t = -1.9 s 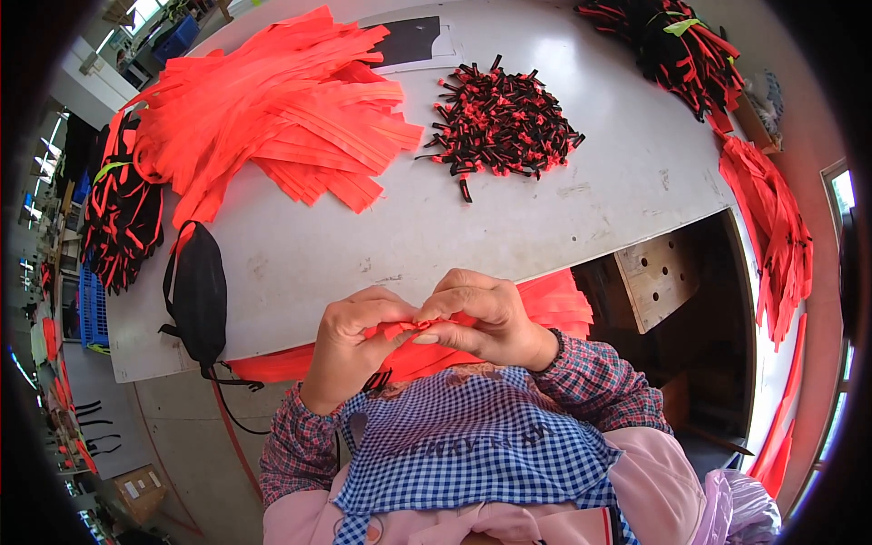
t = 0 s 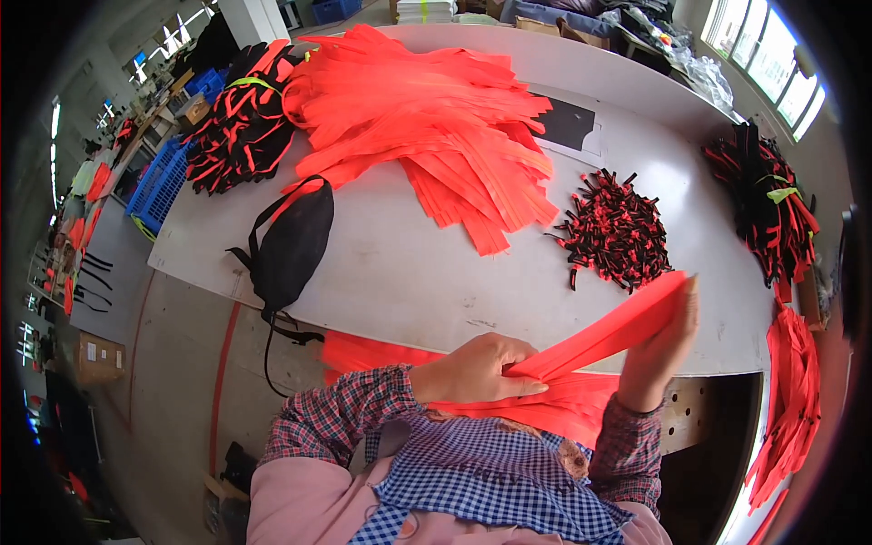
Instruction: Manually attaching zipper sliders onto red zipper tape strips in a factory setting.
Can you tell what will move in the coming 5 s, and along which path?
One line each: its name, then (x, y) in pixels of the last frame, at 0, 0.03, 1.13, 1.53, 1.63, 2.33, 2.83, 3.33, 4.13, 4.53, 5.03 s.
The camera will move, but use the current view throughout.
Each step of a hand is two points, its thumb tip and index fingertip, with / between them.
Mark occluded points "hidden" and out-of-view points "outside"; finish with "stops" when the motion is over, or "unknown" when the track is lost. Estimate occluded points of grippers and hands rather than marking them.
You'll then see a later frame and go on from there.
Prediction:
red zipper tape strip: (559, 360) (557, 359) (493, 379) (500, 377) (504, 376) (499, 384) (505, 376) (504, 380) (517, 377) stops
red zipper slider with black pull: (572, 278) (572, 278) (572, 278) (572, 278) (572, 278) (572, 278) (574, 269) hidden hidden (537, 336) (529, 360)
left hand: (543, 387)/(532, 370) (535, 390)/(528, 370) (379, 302)/(361, 291) (449, 314)/(448, 302) (473, 338)/(475, 318) (493, 349)/(498, 338) (448, 320)/(449, 309) (459, 314)/(457, 302) (508, 341)/(514, 329) stops
right hand: (670, 290)/(667, 287) (689, 285)/(691, 274) (609, 345)/(610, 355) (501, 364)/(508, 339) (500, 342)/(508, 313) (503, 353)/(501, 350) (567, 278)/(571, 282) (574, 272)/(579, 274) (532, 338)/(523, 334) (530, 339)/(520, 332) (537, 346)/(526, 344)

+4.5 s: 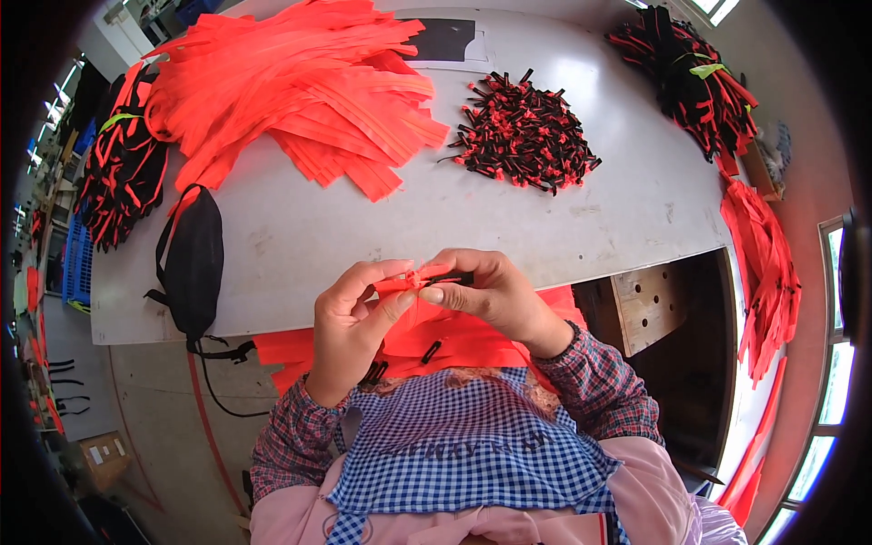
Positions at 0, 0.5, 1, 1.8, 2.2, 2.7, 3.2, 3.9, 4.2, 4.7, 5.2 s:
red zipper tape strip: (425, 331) (420, 334) (429, 339) (414, 347) (406, 358) (406, 358) (406, 357) (407, 350) (409, 348) (406, 343) (444, 276)
red zipper slider with black pull: (431, 352) (433, 350) (428, 358) (433, 352) (421, 357) (419, 358) (424, 355) (420, 357) (422, 355) (420, 354) (448, 348)
red zipper slider with black pull: (439, 278) (437, 310) (423, 331) (423, 313) (418, 333) (417, 334) (421, 348) (430, 345) (434, 335) (411, 325) (437, 350)
left hand: (406, 294)/(405, 269) (403, 301)/(407, 272) (410, 308)/(424, 281) (413, 327)/(416, 301) (406, 334)/(416, 319) (407, 334)/(417, 319) (410, 332)/(418, 319) (420, 324)/(420, 315) (424, 319)/(425, 309) (419, 299)/(415, 288) (447, 334)/(445, 312)
right hand: (430, 285)/(419, 279) (441, 290)/(429, 292) (439, 308)/(441, 307) (432, 329)/(424, 309) (425, 346)/(423, 322) (427, 351)/(423, 329) (427, 347)/(425, 329) (425, 338)/(432, 320) (429, 330)/(438, 315) (428, 297)/(427, 296) (520, 76)/(503, 93)

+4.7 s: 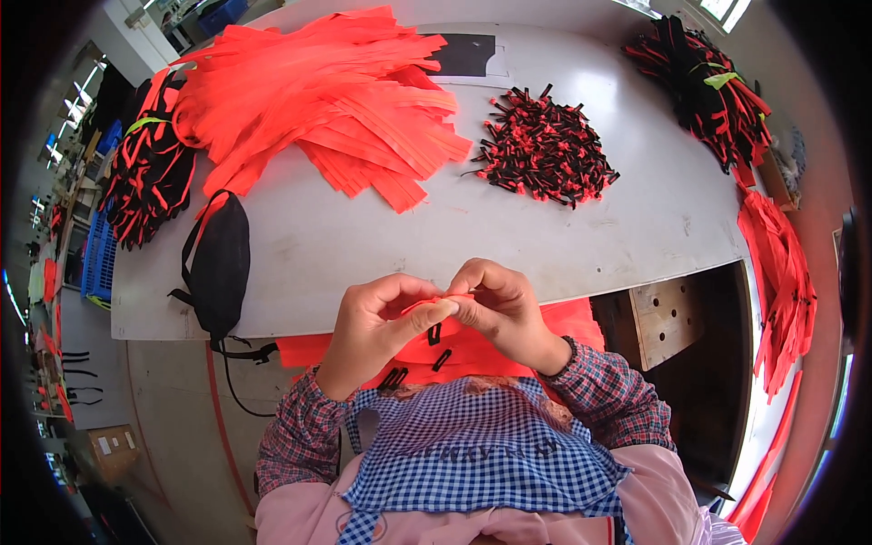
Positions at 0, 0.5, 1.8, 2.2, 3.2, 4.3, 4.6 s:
red zipper tape strip: (428, 349) (467, 285) (434, 344) (434, 344) (434, 344) hidden hidden
red zipper slider with black pull: (441, 360) (469, 354) (418, 345) (418, 345) (418, 345) hidden hidden
red zipper slider with black pull: (435, 330) (458, 355) (405, 360) (405, 360) (405, 360) hidden hidden
red zipper tape strip: hidden hidden hidden hidden (385, 265) (441, 340) (435, 351)
left hand: (443, 305)/(440, 295) (469, 340)/(467, 319) (384, 290)/(383, 274) (307, 130)/(304, 121) (398, 289)/(392, 251) (456, 291)/(457, 274) (450, 293)/(455, 279)
right hand: (452, 303)/(452, 302) (538, 99)/(523, 115) (605, 305)/(610, 295) (563, 295)/(561, 285) (439, 220)/(426, 227) (468, 292)/(457, 285) (459, 287)/(449, 291)

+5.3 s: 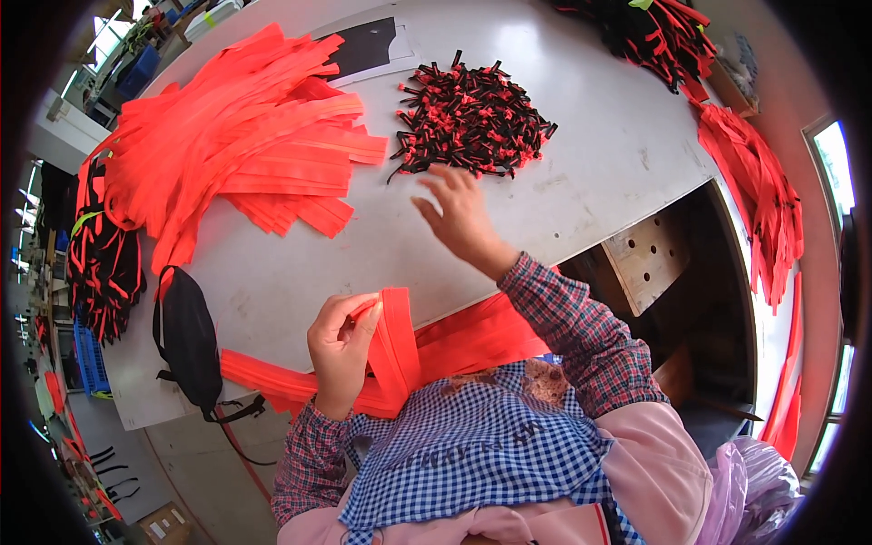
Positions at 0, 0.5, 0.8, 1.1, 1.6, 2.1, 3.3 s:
red zipper slider with black pull: hidden hidden hidden (438, 203) (439, 290) (425, 339) (369, 356)
left hand: (374, 308)/(371, 297) (362, 318)/(358, 302) (365, 323)/(360, 307) (362, 325)/(357, 309) (360, 318)/(355, 299) (381, 333)/(377, 317) (363, 334)/(369, 303)
right hand: (420, 205)/(421, 187) (464, 219)/(452, 208) (446, 210)/(446, 202) (440, 205)/(445, 198) (452, 258)/(436, 254) (398, 312)/(381, 307) (393, 333)/(391, 337)

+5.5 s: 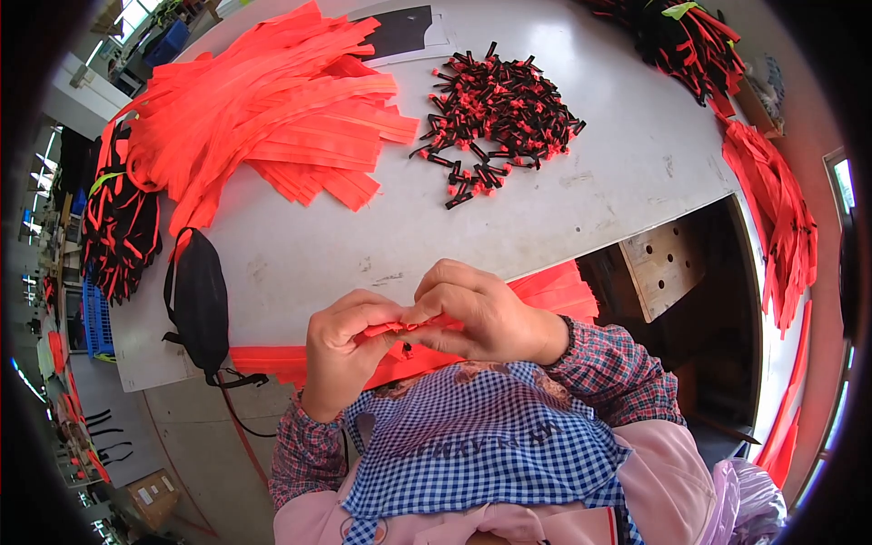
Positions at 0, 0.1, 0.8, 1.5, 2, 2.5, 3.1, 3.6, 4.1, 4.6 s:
red zipper tape strip: (398, 358) (398, 358) (408, 364) (423, 355) (435, 356) (437, 360) (420, 356) (478, 293) (392, 317) (364, 358)
red zipper slider with black pull: (406, 342) (405, 342) (410, 339) (452, 343) (465, 345) (465, 357) (439, 347) (432, 349) (394, 341) hidden
left hand: (399, 330)/(403, 312) (399, 332)/(403, 313) (408, 332)/(412, 318) (431, 327)/(431, 313) (441, 326)/(442, 315) (447, 330)/(444, 322) (439, 314)/(436, 308) (431, 367)/(423, 343) (247, 356)/(239, 346) (315, 361)/(323, 337)
right hand: (419, 341)/(414, 321) (420, 342)/(417, 321) (424, 351)/(425, 329) (440, 332)/(443, 313) (449, 335)/(451, 318) (443, 334)/(447, 325) (441, 301)/(444, 306) (682, 126)/(651, 112) (596, 253)/(605, 252) (369, 365)/(352, 333)

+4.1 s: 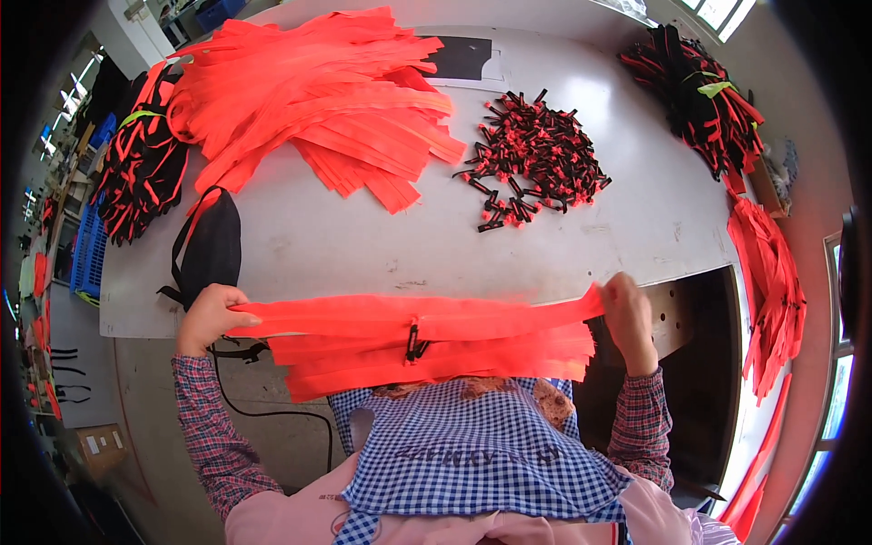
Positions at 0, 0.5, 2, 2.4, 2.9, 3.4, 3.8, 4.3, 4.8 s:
red zipper tape strip: (416, 317) (392, 347) (449, 354) stops
red zipper slider with black pull: (413, 341) hidden (483, 368) (487, 364) (489, 362) (489, 365) (486, 366) (492, 366) (497, 366)
red zipper slider with black pull: (492, 225) (492, 225) (492, 225) (493, 227) (495, 293) (470, 308) (446, 322) (440, 323) (434, 342)
left hand: (255, 325)/(249, 314) (347, 338)/(360, 317) (417, 316)/(420, 303) (408, 313)/(408, 299) (408, 299)/(408, 285) (421, 311)/(423, 296) (424, 318)/(424, 305) (420, 310)/(423, 284) (423, 319)/(434, 295)
right hand: (605, 297)/(612, 297) (391, 356)/(382, 322) (441, 280)/(441, 290) (506, 219)/(516, 222) (499, 255)/(488, 256) (442, 309)/(437, 291) (442, 316)/(434, 293) (447, 311)/(435, 310) (442, 318)/(450, 324)

